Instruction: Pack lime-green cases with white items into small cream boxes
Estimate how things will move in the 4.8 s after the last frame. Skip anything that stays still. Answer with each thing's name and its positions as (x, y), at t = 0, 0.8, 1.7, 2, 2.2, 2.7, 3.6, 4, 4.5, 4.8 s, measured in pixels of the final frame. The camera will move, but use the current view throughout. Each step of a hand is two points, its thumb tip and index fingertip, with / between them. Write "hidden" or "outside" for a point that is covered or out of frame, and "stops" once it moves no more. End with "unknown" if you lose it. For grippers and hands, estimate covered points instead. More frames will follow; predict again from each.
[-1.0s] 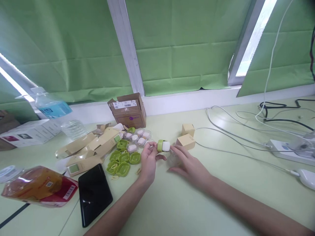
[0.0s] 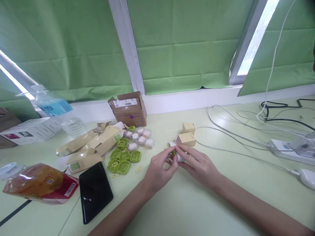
lime-green case: (173, 154) (173, 150) (167, 144) (177, 150) (180, 151) (181, 152) (179, 154) stops
white item in clear shell: (180, 157) (181, 153) (175, 153) hidden hidden hidden hidden hidden hidden hidden
left hand: (176, 158)/(179, 147) (176, 152)/(176, 146) (165, 145)/(165, 139) (176, 158)/(179, 149) (178, 160)/(177, 146) (175, 152)/(175, 148) (171, 152)/(175, 152) (171, 153)/(175, 155) stops
right hand: (181, 160)/(177, 148) (183, 160)/(179, 146) (179, 158)/(173, 144) (179, 160)/(179, 141) (181, 158)/(179, 142) (183, 159)/(178, 145) (184, 160)/(178, 147) (184, 160)/(176, 146) (191, 159)/(175, 148) (190, 160)/(174, 149)

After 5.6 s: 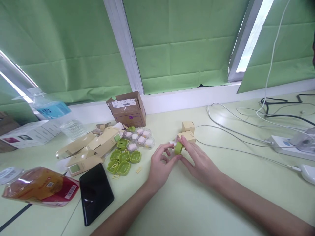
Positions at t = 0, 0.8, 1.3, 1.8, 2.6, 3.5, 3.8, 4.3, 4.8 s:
lime-green case: (178, 148) (178, 152) (167, 146) (147, 140) (135, 156) stops
white item in clear shell: hidden hidden (175, 156) (176, 154) (159, 151) (143, 147) stops
small cream box: (187, 137) (187, 137) (187, 137) (187, 137) (187, 137) (184, 149) (183, 160) (179, 154) (185, 162)
left hand: (180, 155)/(176, 145) (180, 156)/(178, 158) (173, 153)/(163, 151) (152, 143)/(144, 142) (170, 169)/(166, 153) (178, 165)/(181, 158) (183, 170)/(180, 149) (177, 164)/(179, 152) (176, 172)/(181, 153)
right hand: (183, 156)/(183, 139) (183, 158)/(178, 144) (181, 164)/(174, 149) (185, 160)/(174, 150) (180, 160)/(172, 149) (182, 150)/(181, 136) (180, 156)/(173, 146) (180, 168)/(176, 144) (190, 170)/(176, 152)

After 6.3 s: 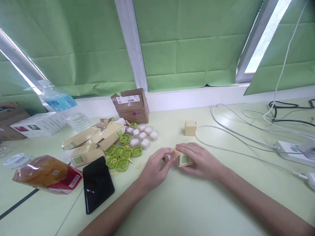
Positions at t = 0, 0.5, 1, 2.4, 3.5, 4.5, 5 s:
small cream box: (182, 159) (184, 156) (183, 157) (114, 123) (113, 134) stops
small cream box: (190, 128) (190, 128) (190, 128) (190, 128) (182, 143) (174, 156) (174, 153)
left hand: (172, 159)/(174, 154) (166, 165)/(180, 163) (167, 164)/(178, 159) (113, 132)/(108, 130) (163, 153)/(165, 143) (171, 165)/(172, 148) (163, 158)/(170, 148)
right hand: (183, 164)/(175, 150) (183, 163)/(177, 148) (182, 163)/(176, 148) (194, 141)/(191, 134) (187, 149)/(187, 133) (177, 166)/(172, 148) (184, 159)/(174, 146)

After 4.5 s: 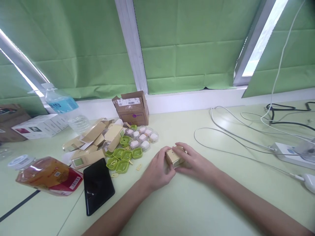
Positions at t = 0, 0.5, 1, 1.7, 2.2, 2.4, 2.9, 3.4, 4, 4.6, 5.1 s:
small cream box: (174, 157) (174, 155) (178, 152) (175, 155) (175, 155) (174, 156) (174, 155) (174, 156) (183, 141) (175, 141) (175, 141)
lime-green case: hidden hidden hidden hidden hidden hidden hidden hidden (160, 148) (171, 156) (165, 157)
small yellow clasp: hidden hidden hidden hidden hidden hidden hidden hidden (167, 150) (180, 160) hidden
left hand: (171, 167)/(171, 149) (163, 160)/(170, 150) (162, 162)/(178, 158) (170, 159)/(169, 164) (170, 157)/(169, 161) (170, 157)/(169, 160) (168, 155)/(168, 164) (170, 160)/(170, 160) (157, 147)/(157, 146) (167, 152)/(166, 153) (163, 151)/(159, 155)
right hand: (177, 168)/(172, 150) (183, 161)/(174, 148) (184, 159)/(177, 145) (182, 162)/(173, 148) (182, 161)/(174, 148) (181, 161)/(173, 149) (180, 162)/(174, 147) (181, 162)/(174, 149) (190, 148)/(187, 132) (174, 166)/(173, 151) (176, 166)/(174, 150)

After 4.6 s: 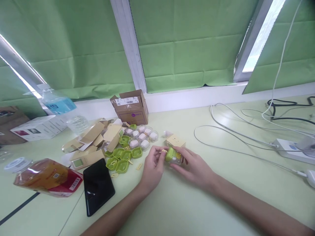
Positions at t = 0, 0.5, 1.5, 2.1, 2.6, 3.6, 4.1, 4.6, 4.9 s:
lime-green case: (170, 155) (164, 156) (167, 163) (170, 158) (163, 149) (179, 158) (177, 161) stops
white item in clear shell: (176, 158) (170, 159) (173, 165) (179, 159) (172, 155) hidden hidden hidden hidden
small yellow clasp: (179, 159) hidden hidden hidden hidden (171, 154) (171, 154) (171, 155) hidden
left hand: (166, 151)/(165, 152) (162, 150)/(158, 154) (170, 166)/(176, 152) (174, 165)/(173, 151) (166, 154)/(162, 143) (172, 156)/(173, 156) (172, 155)/(174, 157) (172, 155)/(173, 158) (172, 156)/(173, 162)
right hand: (173, 165)/(172, 150) (175, 166)/(173, 149) (178, 168)/(171, 157) (182, 166)/(176, 152) (175, 161)/(169, 150) (180, 164)/(176, 150) (180, 164)/(174, 153) stops

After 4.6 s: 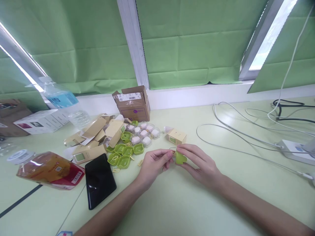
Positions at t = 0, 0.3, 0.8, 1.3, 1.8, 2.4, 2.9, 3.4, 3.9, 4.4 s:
left hand: (174, 152)/(176, 155) (175, 153)/(175, 159) (175, 156)/(174, 166) (175, 158)/(173, 168) (174, 157)/(174, 167) (173, 159)/(170, 170) (174, 158)/(173, 171) (176, 157)/(179, 165) (175, 154)/(180, 157) (178, 158)/(179, 155)
right hand: (184, 161)/(178, 150) (183, 161)/(177, 151) (183, 162)/(177, 151) (183, 163)/(175, 153) (182, 161)/(175, 152) (181, 162)/(174, 151) (181, 162)/(176, 148) (182, 160)/(175, 150) (180, 161)/(176, 155) (183, 163)/(176, 162)

